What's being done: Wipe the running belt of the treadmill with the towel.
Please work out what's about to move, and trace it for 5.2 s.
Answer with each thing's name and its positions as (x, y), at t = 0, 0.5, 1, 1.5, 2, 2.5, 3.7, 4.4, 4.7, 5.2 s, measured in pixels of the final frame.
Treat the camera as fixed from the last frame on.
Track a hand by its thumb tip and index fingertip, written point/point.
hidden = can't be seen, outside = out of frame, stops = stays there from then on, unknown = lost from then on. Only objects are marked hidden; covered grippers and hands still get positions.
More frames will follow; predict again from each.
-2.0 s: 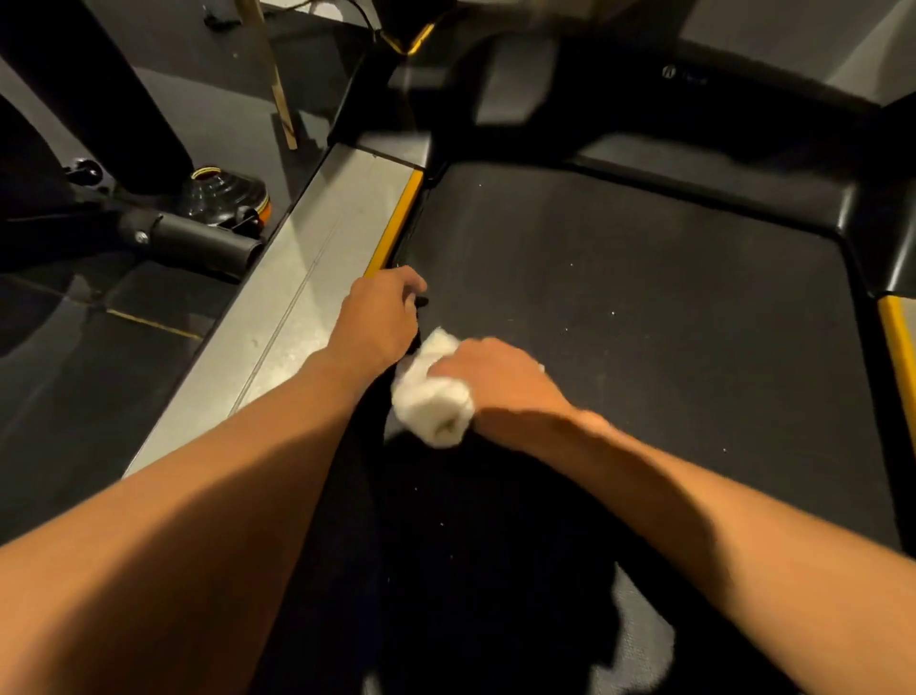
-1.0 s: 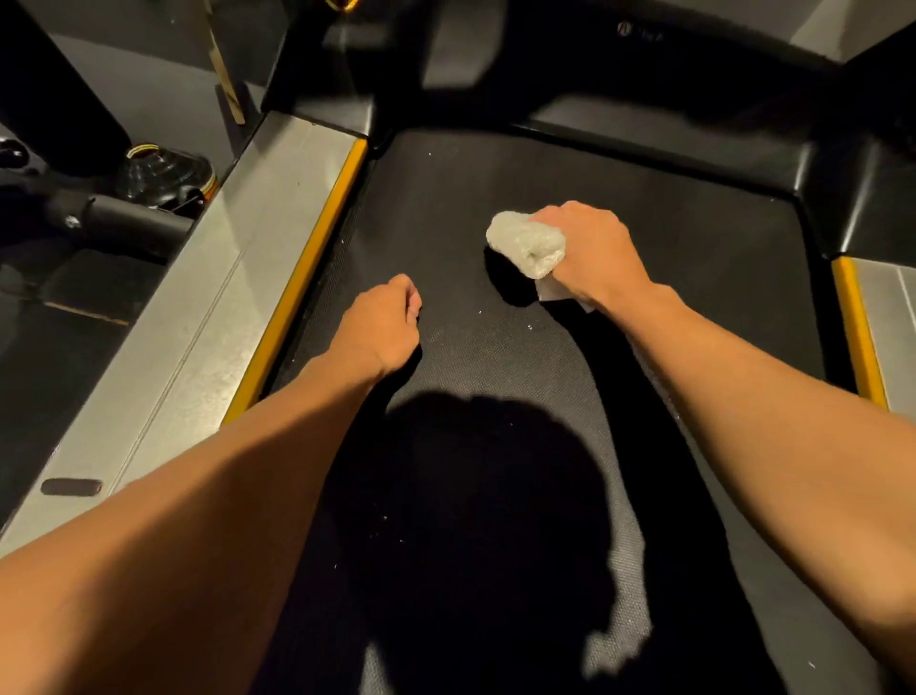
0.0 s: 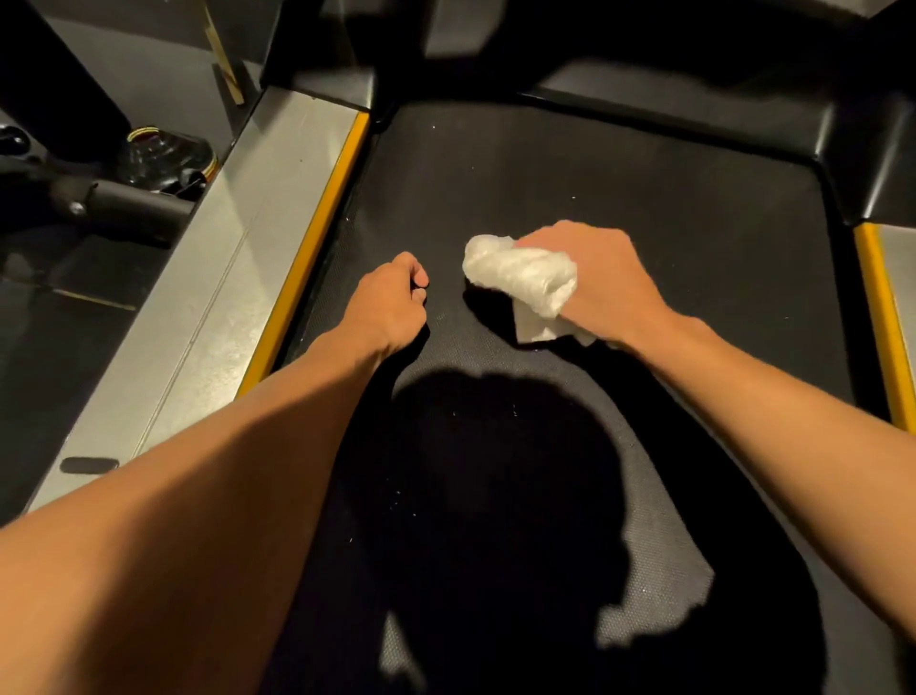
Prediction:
white towel: (524, 279) (486, 431) (496, 479) (524, 554) (624, 427) (661, 412) (793, 404) (830, 485) (692, 665) (583, 478)
left hand: (413, 287)/(417, 283) (429, 304)/(432, 307) (481, 356)/(477, 350) (498, 349)/(505, 329) (541, 365)/(547, 346) (553, 366)/(556, 345) (567, 422)/(572, 410) (584, 512)/(584, 476) (582, 523)/(576, 497) (526, 438)/(523, 440)
right hand: (525, 282)/(533, 284) (495, 444)/(494, 440) (503, 484)/(495, 477) (553, 570)/(515, 535) (627, 458)/(619, 434) (668, 451)/(664, 435) (800, 409)/(781, 409) (819, 490)/(816, 510) (706, 692)/(673, 638) (588, 502)/(600, 512)

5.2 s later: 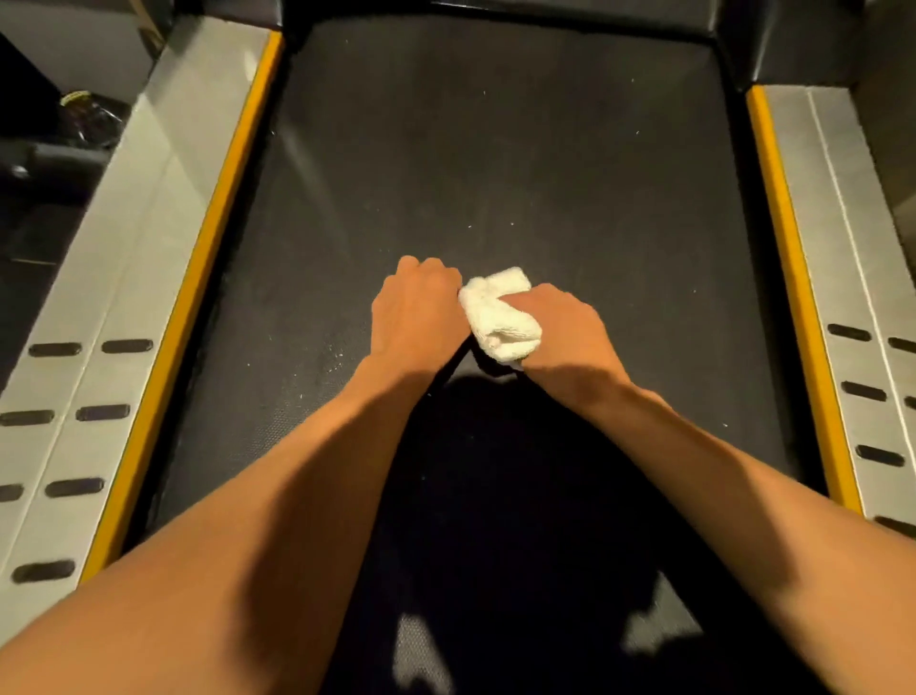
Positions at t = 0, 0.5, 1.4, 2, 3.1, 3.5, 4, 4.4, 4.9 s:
white towel: (499, 317) (406, 351) (329, 392) (314, 328) (274, 453) (350, 355) (382, 396) (389, 425) (415, 403)
left hand: (447, 290)/(448, 298) (332, 289)/(339, 271) (229, 331)/(256, 302) (204, 329)/(247, 291) (265, 301)/(268, 337) (279, 292)/(283, 335) (324, 327)/(331, 325) (332, 354)/(346, 319) (357, 345)/(365, 331)
right hand: (508, 338)/(516, 341) (418, 354)/(424, 357) (342, 406)/(325, 409) (338, 344)/(322, 341) (279, 447)/(273, 457) (361, 357)/(360, 361) (398, 400)/(388, 402) (404, 431)/(413, 429) (434, 408)/(447, 415)

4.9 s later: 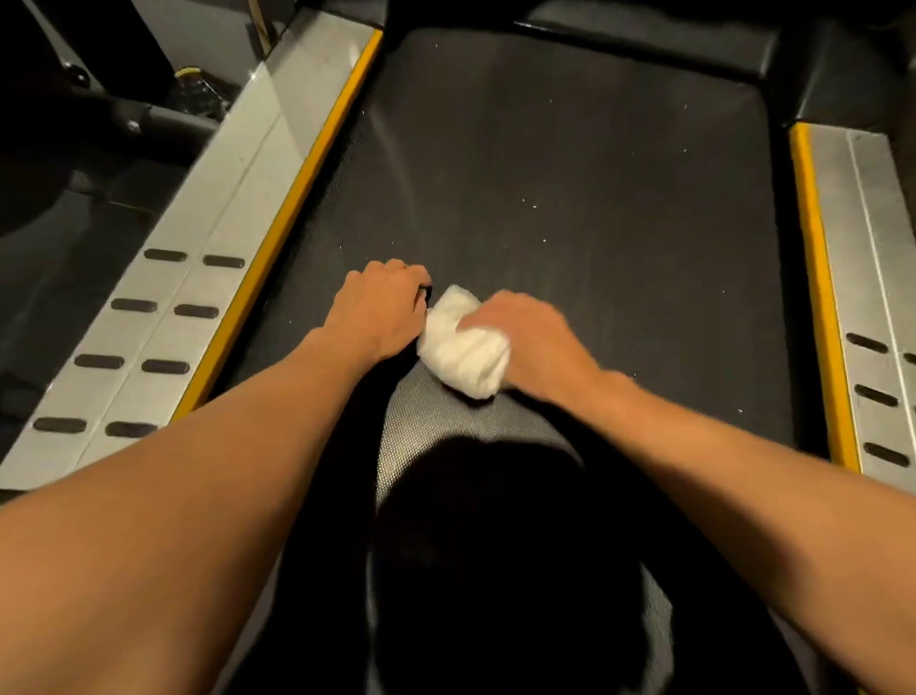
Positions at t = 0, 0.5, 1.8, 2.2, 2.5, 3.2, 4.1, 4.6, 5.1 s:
white towel: (462, 345) (554, 307) (700, 347) (731, 350) (744, 431) (718, 371) (531, 301) (348, 358) (266, 483)
left hand: (418, 290)/(423, 284) (461, 301)/(463, 296) (580, 361)/(579, 335) (610, 370)/(606, 350) (652, 393)/(644, 372) (595, 374)/(594, 359) (442, 292)/(444, 296) (325, 300)/(332, 308) (252, 401)/(258, 375)
right hand: (478, 353)/(490, 359) (559, 320)/(577, 324) (700, 356)/(702, 348) (744, 351)/(737, 348) (760, 432)/(755, 437) (726, 375)/(713, 357) (542, 320)/(523, 311) (356, 362)/(352, 359) (271, 481)/(275, 482)

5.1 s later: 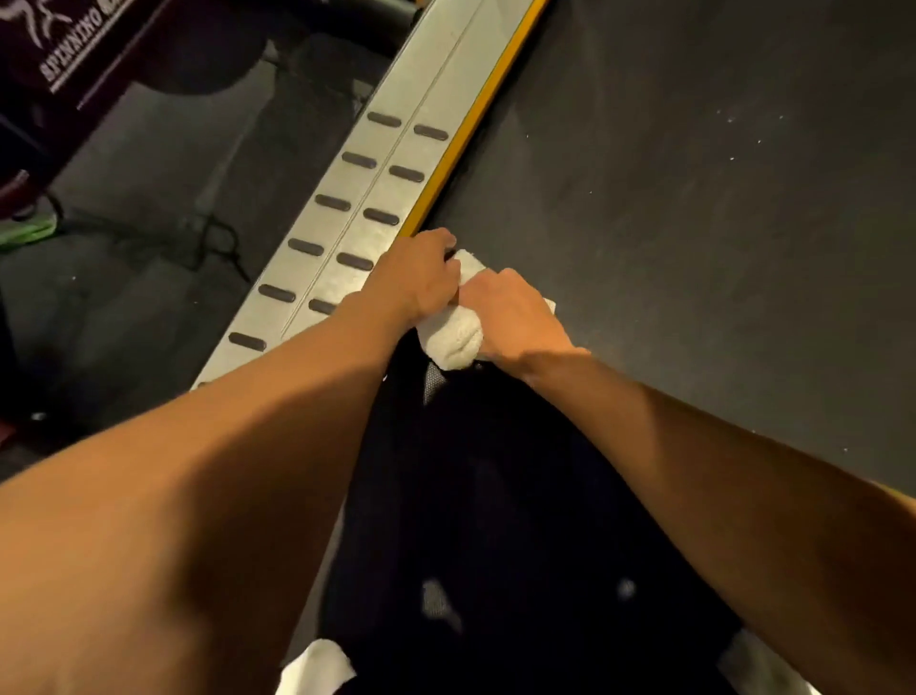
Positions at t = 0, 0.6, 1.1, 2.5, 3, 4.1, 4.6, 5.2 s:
white towel: (452, 324) (457, 401) (389, 424) (449, 327) (466, 317) (483, 461) (491, 490) (702, 415)
left hand: (454, 254)/(452, 237) (449, 349)/(449, 345) (395, 365)/(393, 349) (418, 309)/(413, 296) (415, 323)/(407, 313) (483, 368)/(478, 356) (503, 382)/(498, 371) (540, 410)/(533, 397)
right hand: (456, 323)/(458, 325) (461, 412)/(460, 399) (396, 419)/(397, 423) (463, 344)/(442, 329) (489, 341)/(478, 327) (486, 471)/(475, 455) (502, 509)/(489, 483) (711, 426)/(706, 422)

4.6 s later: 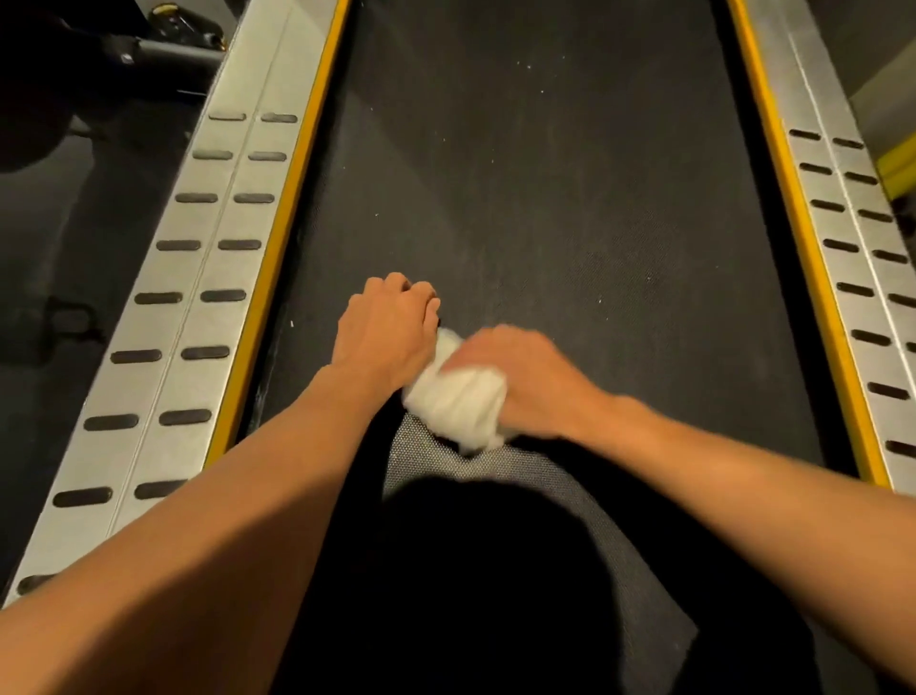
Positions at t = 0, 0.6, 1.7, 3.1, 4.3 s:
white towel: (457, 397) (602, 264) (581, 380) (681, 312) (764, 327)
left hand: (430, 297)/(422, 300) (472, 308)/(462, 311) (551, 333)/(536, 322) (583, 360)/(575, 323) (585, 360)/(579, 320)
right hand: (474, 406)/(452, 394) (612, 264)/(609, 274) (595, 394)/(585, 381) (692, 328)/(684, 306) (722, 354)/(761, 319)

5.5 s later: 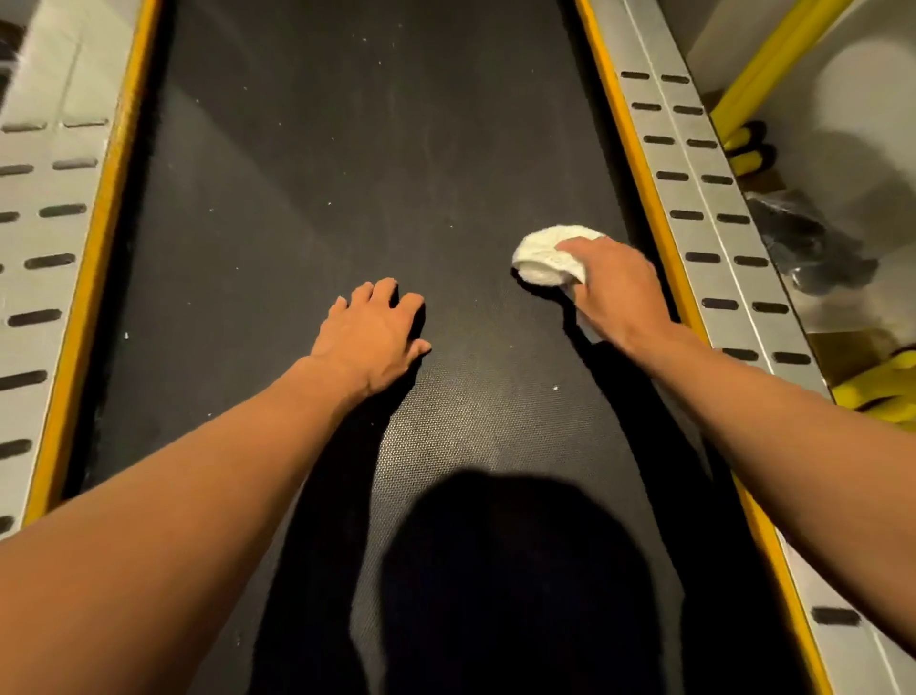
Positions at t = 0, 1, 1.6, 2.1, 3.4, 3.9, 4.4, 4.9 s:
white towel: (552, 257) (387, 332) (251, 371) (205, 325) (139, 462) (107, 371) (154, 345) (149, 405)
left hand: (429, 341)/(413, 299) (325, 371)/(328, 342) (216, 373)/(225, 346) (139, 379)/(161, 353) (83, 390)/(113, 377) (103, 342)/(133, 339) (62, 375)/(86, 391) (67, 389)/(98, 395)
right hand: (579, 280)/(561, 247) (416, 356)/(383, 330) (286, 379)/(251, 367) (234, 333)/(217, 311) (185, 445)/(154, 414) (94, 401)/(96, 341) (199, 341)/(164, 314) (189, 405)/(154, 392)

